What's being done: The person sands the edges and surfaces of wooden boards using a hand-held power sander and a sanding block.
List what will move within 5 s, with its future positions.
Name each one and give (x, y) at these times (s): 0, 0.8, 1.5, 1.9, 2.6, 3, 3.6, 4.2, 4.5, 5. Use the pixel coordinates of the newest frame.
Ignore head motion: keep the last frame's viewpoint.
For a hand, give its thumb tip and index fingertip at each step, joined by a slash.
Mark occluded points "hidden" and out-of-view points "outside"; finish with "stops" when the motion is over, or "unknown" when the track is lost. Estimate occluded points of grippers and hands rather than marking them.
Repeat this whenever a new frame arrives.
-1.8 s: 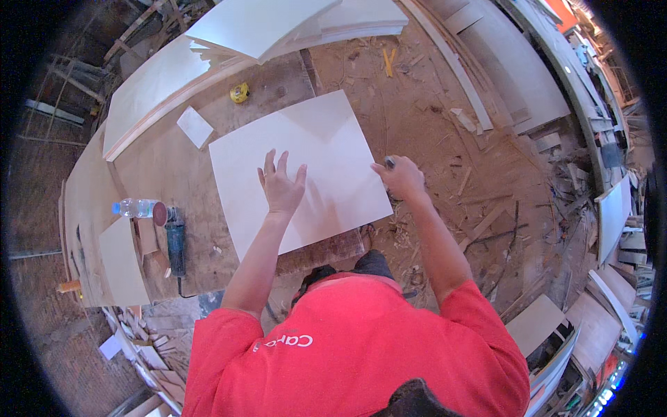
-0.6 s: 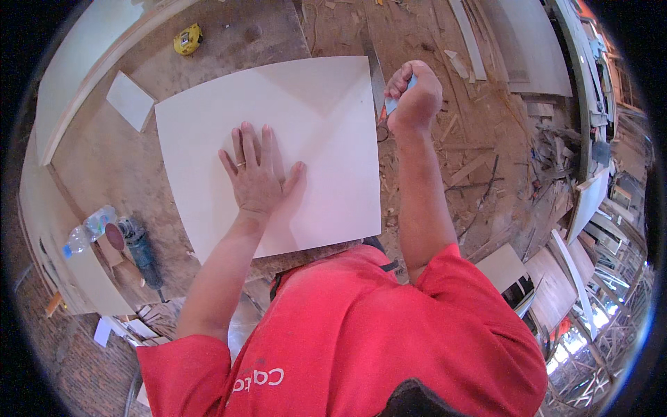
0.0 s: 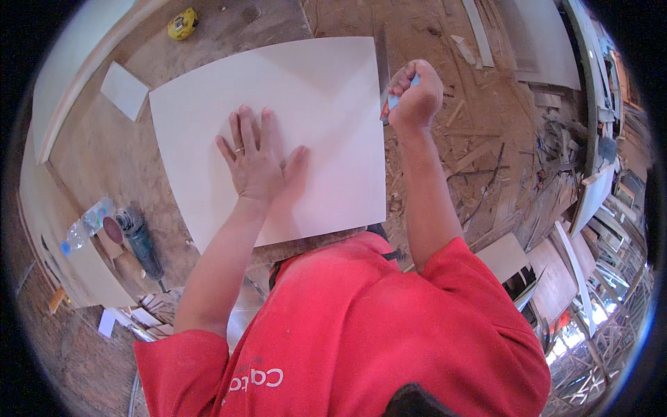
white laminated square board: (273, 138) (275, 138) (275, 136) (276, 135) (287, 136) (274, 137) (279, 134) (277, 135) stops
folding saw with light blue handle: (388, 106) (392, 99) (393, 123) (380, 124) (524, 272) (499, 260) (392, 118) (385, 115) (389, 122) (393, 139)
left hand: (298, 150)/(264, 111) (296, 147)/(260, 109) (298, 144)/(260, 107) (296, 149)/(261, 111) (300, 138)/(262, 102) (291, 133)/(255, 102) (319, 159)/(278, 116) unknown
right hand: (417, 64)/(413, 78) (413, 53)/(408, 67) (403, 78)/(401, 99) (387, 98)/(385, 117) (522, 278)/(508, 273) (503, 270)/(491, 267) (420, 70)/(406, 87) (404, 64)/(393, 85) (405, 72)/(393, 93) (411, 93)/(401, 115)

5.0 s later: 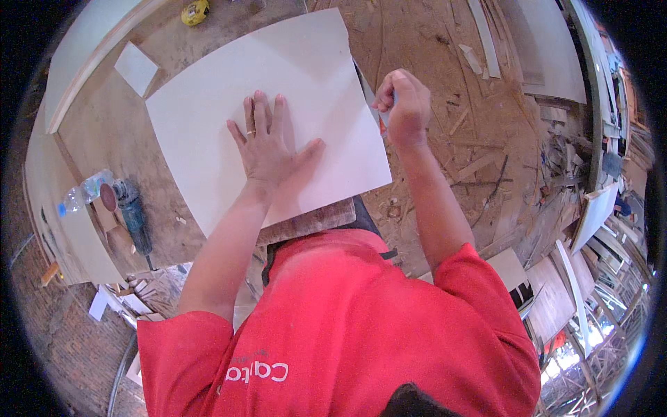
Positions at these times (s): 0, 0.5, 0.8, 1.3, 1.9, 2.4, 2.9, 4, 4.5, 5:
folding saw with light blue handle: (380, 119) (381, 141) (390, 161) (393, 177) (394, 184) (451, 223) (468, 143) (378, 70) stops
left hand: (317, 140)/(277, 94) (314, 143)/(277, 97) (316, 140)/(277, 93) (314, 136)/(278, 91) (312, 135)/(277, 91) (314, 130)/(277, 87) (299, 28)/(269, 7) (335, 35)/(308, 31) (332, 30)/(310, 31) (343, 37)/(320, 34)
right hand: (399, 74)/(390, 95) (405, 101)/(395, 126) (412, 123)/(401, 144) (419, 144)/(403, 164) (413, 161)/(397, 177) (466, 216)/(481, 187) (480, 172)/(486, 169) (389, 86)/(391, 69) (396, 75)/(394, 64) (395, 77)/(395, 68)

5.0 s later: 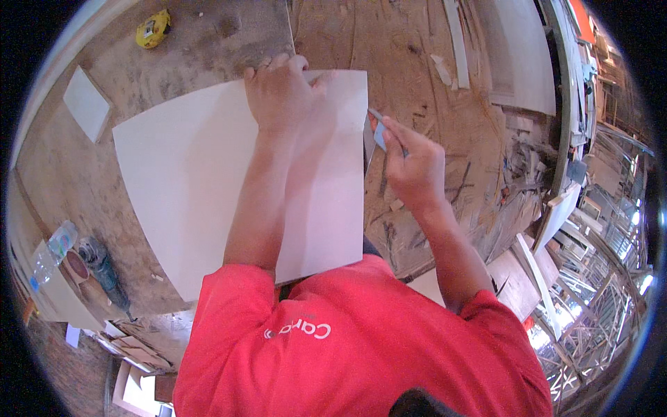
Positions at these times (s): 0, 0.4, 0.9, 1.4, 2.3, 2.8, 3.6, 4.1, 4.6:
white laminated square board: (248, 177) (246, 176) (248, 178) (247, 173) (247, 171) (249, 172) (255, 173) (259, 171) (274, 193)
folding saw with light blue handle: (374, 122) (375, 116) (368, 101) (368, 73) (378, 103) (383, 112) (376, 83) (423, 76) (436, 276)
left hand: (329, 74)/(302, 68) (324, 77)/(302, 65) (325, 74)/(304, 57) (325, 75)/(305, 56) (327, 74)/(304, 56) (327, 78)/(305, 61) (329, 76)/(307, 54) (327, 76)/(307, 51) (307, 110)/(287, 60)
right hand: (389, 135)/(389, 121) (391, 128)/(390, 115) (383, 109)/(383, 96) (386, 84)/(385, 73) (398, 123)/(396, 108) (397, 130)/(395, 116) (389, 94)/(386, 84) (433, 93)/(439, 80) (417, 281)/(415, 278)

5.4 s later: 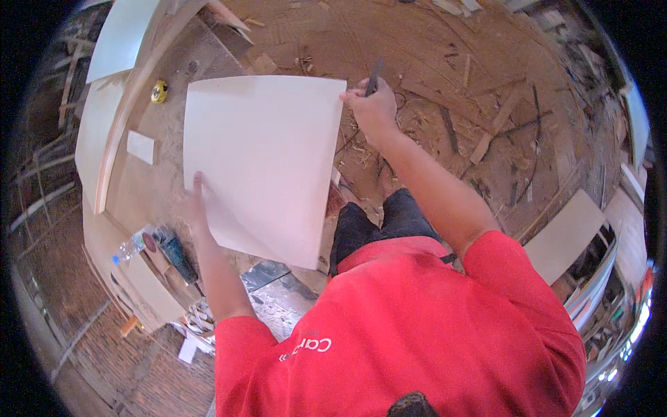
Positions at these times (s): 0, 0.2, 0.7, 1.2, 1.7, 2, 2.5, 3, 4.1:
white laminated square board: (261, 162) (267, 156) (266, 150) (265, 147) (255, 152) (253, 153) (253, 154) (253, 154) (257, 159)
folding saw with light blue handle: (373, 79) (333, 44) (377, 91) (439, 111) (308, 51) (280, 50) (276, 52) (285, 58) (293, 78)
left hand: (200, 177)/(178, 188) (214, 194)/(195, 211) (309, 146)/(306, 113) (289, 123)/(257, 92) (286, 139)/(249, 115) (289, 141)/(251, 115) unknown
right hand: (343, 95)/(358, 89) (316, 63)/(328, 55) (390, 98)/(387, 98) (454, 96)/(455, 97) (305, 1)/(306, 15) (273, 7)/(277, 16) (263, 15)/(270, 22) (267, 16)/(273, 24) (278, 36)/(287, 46)

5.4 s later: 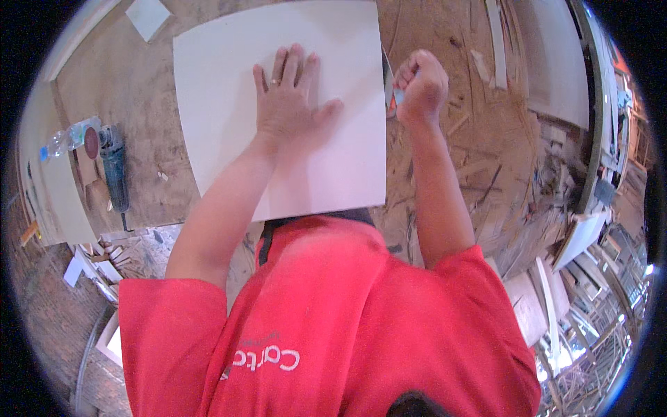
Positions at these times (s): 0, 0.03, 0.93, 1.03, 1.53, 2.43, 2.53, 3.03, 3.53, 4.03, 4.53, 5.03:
folding saw with light blue handle: (395, 99) (397, 103) (404, 127) (403, 132) (406, 153) (407, 182) (399, 184) (406, 204) (401, 202) (403, 192) (441, 185) (432, 192)
right hand: (421, 58)/(420, 75) (423, 58)/(422, 75) (424, 85)/(420, 103) (424, 91)/(420, 109) (425, 113)/(421, 131) (431, 148)/(420, 166) (430, 148)/(418, 168) (430, 164)/(418, 188) (427, 170)/(416, 191) (428, 180)/(414, 198) (450, 177)/(445, 177) (442, 195)/(449, 186)

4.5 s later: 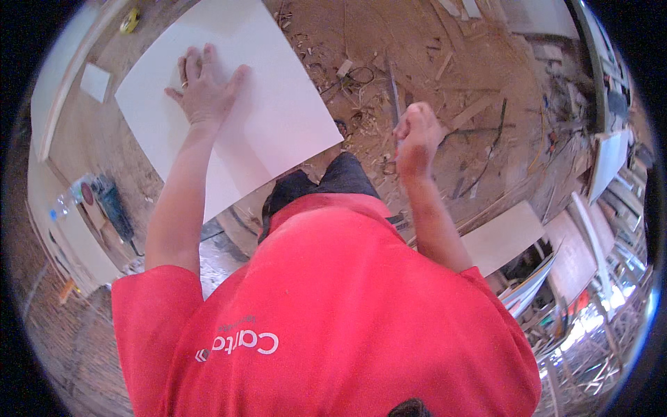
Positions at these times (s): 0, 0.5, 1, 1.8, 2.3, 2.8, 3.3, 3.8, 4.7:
white laminated square board: (225, 104) (221, 98) (230, 95) (216, 85) (212, 85) (215, 84) (216, 83) (218, 84) (226, 98)
folding saw with light blue handle: (398, 123) (400, 136) (437, 41) outside outside outside outside outside (422, 151)
left hand: (243, 69)/(207, 46) (234, 68)/(200, 47) (231, 12)/(199, 1) (248, 10)/outside (247, 11)/outside (248, 10)/outside (250, 11)/outside (249, 9)/outside (194, 27)/(167, 15)
right hand: (405, 111)/(400, 113) (413, 136)/(419, 124) (446, 67)/(455, 41) outside outside outside outside outside (394, 166)/(399, 167)

